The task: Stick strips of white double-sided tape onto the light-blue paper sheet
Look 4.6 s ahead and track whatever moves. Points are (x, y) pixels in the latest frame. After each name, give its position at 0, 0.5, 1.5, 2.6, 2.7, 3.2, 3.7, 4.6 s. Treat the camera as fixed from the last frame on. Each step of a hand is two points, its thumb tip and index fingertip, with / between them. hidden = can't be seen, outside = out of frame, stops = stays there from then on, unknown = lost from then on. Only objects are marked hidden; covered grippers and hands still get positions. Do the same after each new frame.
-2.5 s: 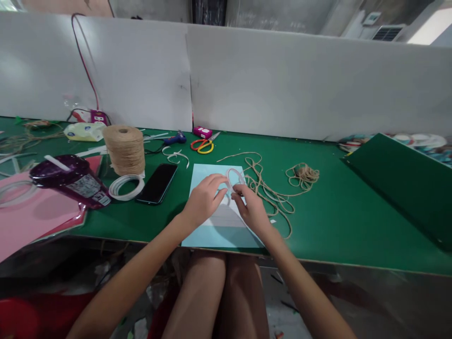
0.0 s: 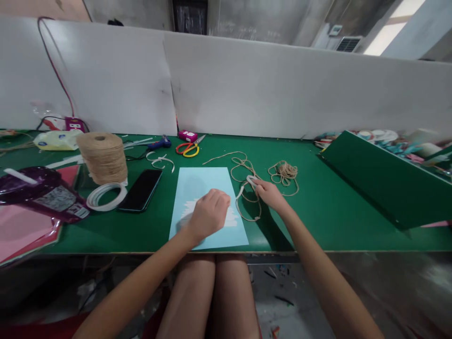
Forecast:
strip of white double-sided tape: hidden (200, 189) (198, 193) (197, 197) stops
left hand: (226, 204)/(229, 206) (189, 186)/(188, 190) (186, 190)/(185, 195) (183, 194)/(181, 200) (183, 194)/(181, 200) (183, 194)/(181, 199) (183, 194)/(181, 200) (181, 194)/(179, 196)
right hand: (258, 186)/(248, 182) (247, 205)/(240, 198) (217, 192)/(215, 198) (211, 193)/(213, 198) (211, 194)/(213, 198) (212, 194)/(213, 196) (212, 195)/(214, 199) (217, 195)/(218, 194)

